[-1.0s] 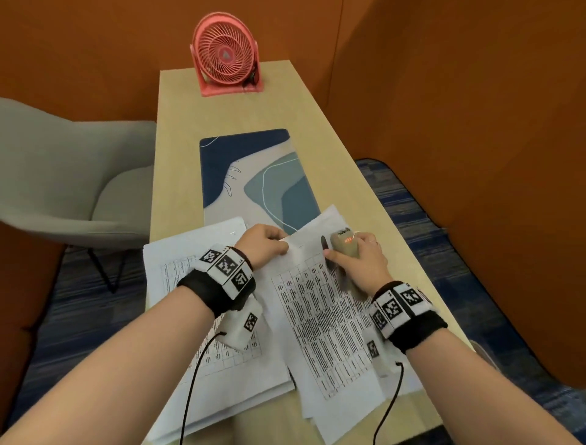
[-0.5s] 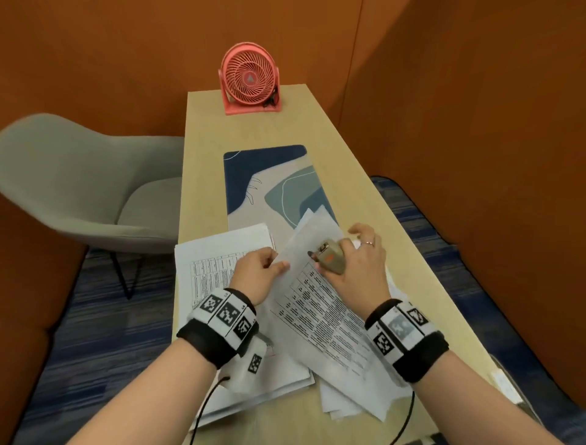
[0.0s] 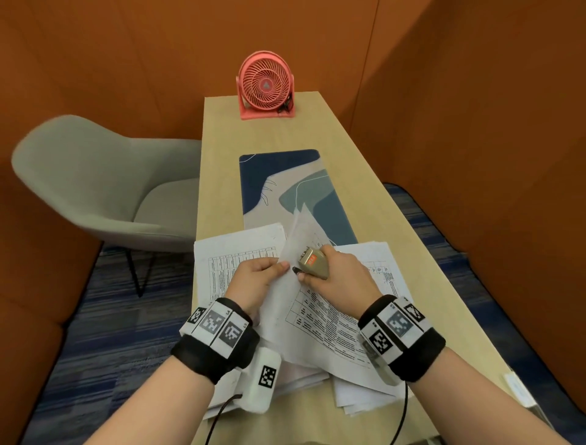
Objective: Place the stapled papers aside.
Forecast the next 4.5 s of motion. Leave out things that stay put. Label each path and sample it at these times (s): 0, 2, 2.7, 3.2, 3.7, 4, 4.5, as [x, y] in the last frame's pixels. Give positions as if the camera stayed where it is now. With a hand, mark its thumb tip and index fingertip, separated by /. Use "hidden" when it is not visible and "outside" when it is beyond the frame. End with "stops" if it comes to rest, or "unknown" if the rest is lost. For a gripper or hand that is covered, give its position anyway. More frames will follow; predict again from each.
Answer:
beige stapler: [314, 263] [313, 285] [515, 342] outside [521, 328] [403, 295] hidden
set of printed sheets: [322, 317] [313, 337] [334, 318] [333, 310] [332, 303] [350, 305] [342, 308]
left hand: [289, 264]/[296, 268] [288, 290]/[294, 288] [282, 284]/[283, 262] unknown
right hand: [296, 271]/[315, 263] [286, 292]/[302, 296] [496, 320]/[520, 342] [579, 429]/[585, 438] [519, 336]/[542, 329] [415, 298]/[411, 280] [355, 240]/[356, 234]

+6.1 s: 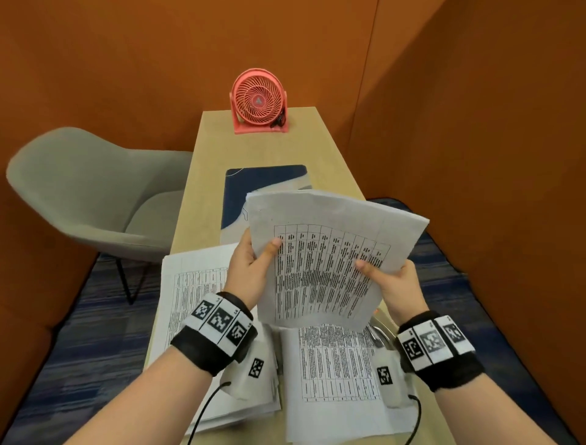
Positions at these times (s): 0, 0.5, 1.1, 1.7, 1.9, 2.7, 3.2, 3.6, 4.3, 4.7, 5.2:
beige stapler: [380, 334] [378, 328] [377, 325] [353, 214] [346, 220] [395, 183] [362, 288] [354, 300] [344, 302] [328, 292] [325, 283]
set of printed sheets: [325, 264] [308, 331] [307, 341] [314, 346] [316, 347] [298, 307] [222, 308] [225, 299] stops
set of printed sheets marked I.T: [337, 362] [337, 362] [337, 362] [337, 362] [337, 362] [337, 362] [337, 362] [337, 362] [331, 333] [336, 325] [340, 315]
left hand: [275, 237]/[274, 223] [294, 243]/[289, 208] [292, 255]/[294, 258] [309, 251]/[311, 251] [312, 252]/[315, 254] [279, 224]/[284, 226] [218, 223]/[223, 224] [278, 290]/[280, 261] [312, 295]/[310, 291] [309, 292]/[308, 294] [309, 286]/[308, 293]
right hand: [357, 264]/[360, 247] [329, 288]/[331, 278] [381, 331]/[389, 328] [339, 219]/[355, 213] [330, 223]/[351, 222] [379, 179]/[417, 162] [352, 294]/[359, 297] [343, 302]/[358, 308] [340, 313]/[343, 302] [313, 296]/[331, 296] [305, 291]/[327, 289]

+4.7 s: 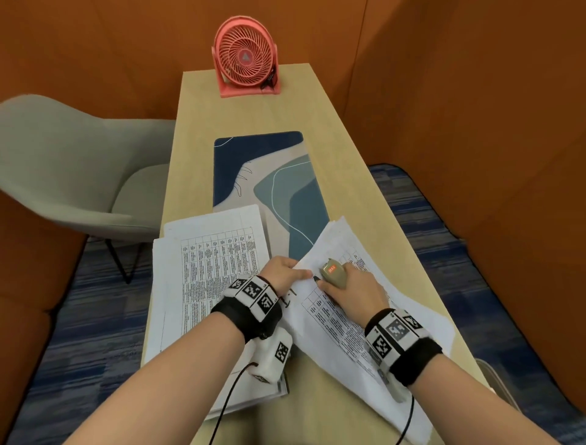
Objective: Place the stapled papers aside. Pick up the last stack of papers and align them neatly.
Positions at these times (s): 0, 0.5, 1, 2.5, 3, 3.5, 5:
beige stapler: [334, 274] [336, 273] [336, 286] outside [450, 315] [423, 317] [423, 317]
set of printed sheets marked I.T: [353, 326] [376, 341] [392, 324] hidden hidden hidden hidden
left hand: [312, 274]/[312, 277] [313, 269]/[313, 277] [309, 274]/[307, 284] [316, 255]/[323, 240] [308, 234]/[332, 203] [295, 234]/[322, 207] [298, 253]/[332, 221]
right hand: [317, 278]/[336, 277] [310, 275]/[333, 272] [315, 277]/[329, 276] [553, 434]/[569, 443] [432, 312]/[443, 297] [368, 260]/[393, 225] [359, 234]/[367, 220]

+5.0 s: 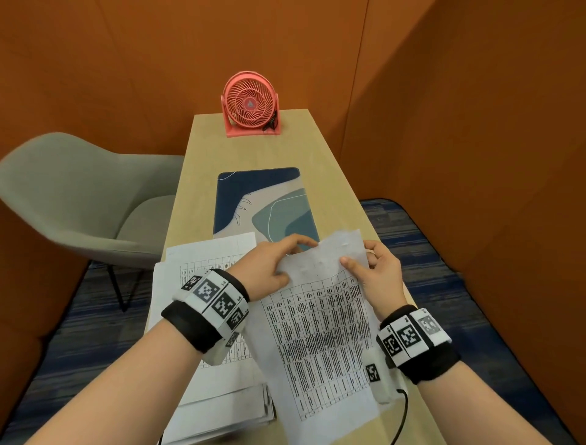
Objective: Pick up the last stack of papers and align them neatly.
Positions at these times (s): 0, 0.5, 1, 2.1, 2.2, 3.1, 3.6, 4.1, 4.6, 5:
set of printed sheets marked I.T: [322, 339] [319, 334] [322, 339] [326, 343] [337, 322] [341, 283] [339, 269] [336, 256] [337, 252] [333, 266]
left hand: [285, 274]/[316, 245] [286, 272]/[319, 239] [300, 269]/[330, 239] [307, 270]/[320, 232] [284, 242]/[264, 200] [286, 208]/[279, 208] [280, 211]/[276, 193] [304, 200]/[273, 191] [305, 198]/[276, 187] [289, 201]/[266, 195]
right hand: [342, 258]/[350, 245] [347, 257]/[352, 259] [344, 264]/[351, 264] [348, 266]/[352, 258] [368, 252]/[370, 241] [396, 227]/[414, 195] [388, 236]/[384, 227] [367, 243]/[373, 232] [375, 229]/[378, 218] [361, 241]/[365, 229]

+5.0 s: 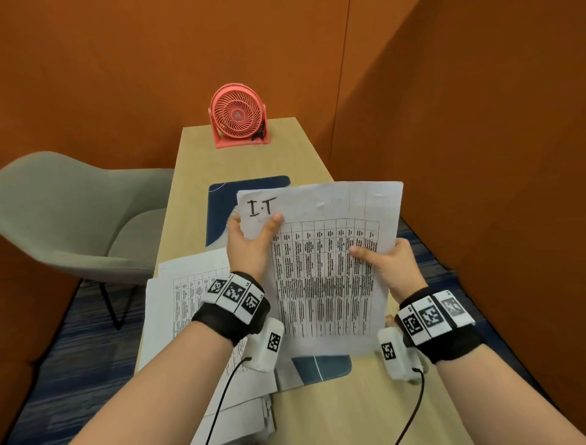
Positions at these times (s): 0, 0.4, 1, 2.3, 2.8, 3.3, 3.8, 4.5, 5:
beige stapler: [390, 324] [389, 328] [388, 332] [368, 240] [361, 242] [357, 245] [358, 251] [358, 267] [261, 246]
set of printed sheets marked I.T: [325, 273] [324, 353] [322, 360] [323, 370] [325, 372] [328, 369] [333, 371] [308, 292] [233, 280]
left hand: [278, 212]/[255, 207] [310, 249]/[303, 234] [316, 269]/[311, 270] [329, 275]/[328, 278] [328, 275]/[325, 281] [330, 271]/[328, 277] [338, 275]/[332, 284] [288, 218]/[292, 230] [182, 272]/[176, 263]
right hand: [351, 248]/[355, 235] [327, 309]/[337, 297] [394, 334]/[401, 339] [354, 238]/[370, 240] [346, 237]/[360, 239] [345, 251]/[365, 244] [342, 249]/[356, 224] [342, 269]/[347, 259] [268, 235]/[269, 237]

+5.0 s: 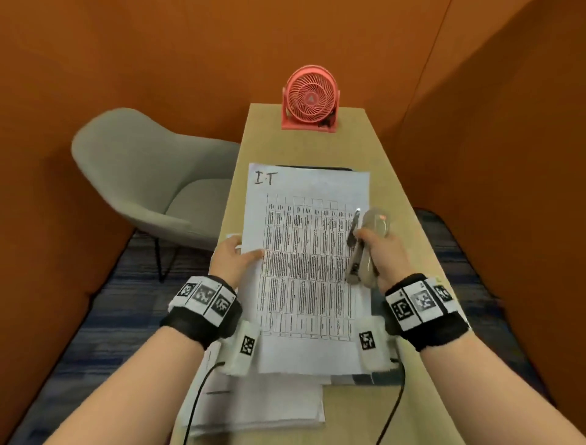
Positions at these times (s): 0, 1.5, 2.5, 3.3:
beige stapler: [370, 246] [306, 308] [314, 306] [351, 323]
set of printed sheets marked I.T: [307, 268] [262, 323] [270, 311] [271, 318]
thick stack of printed papers: [261, 399] [261, 426] [268, 415] [267, 418]
left hand: [262, 250]/[255, 240] [212, 315]/[207, 306] [222, 314]/[222, 310] [211, 335]/[206, 334]
right hand: [354, 231]/[354, 233] [284, 296]/[292, 307] [296, 297]/[302, 300] [351, 318]/[355, 314]

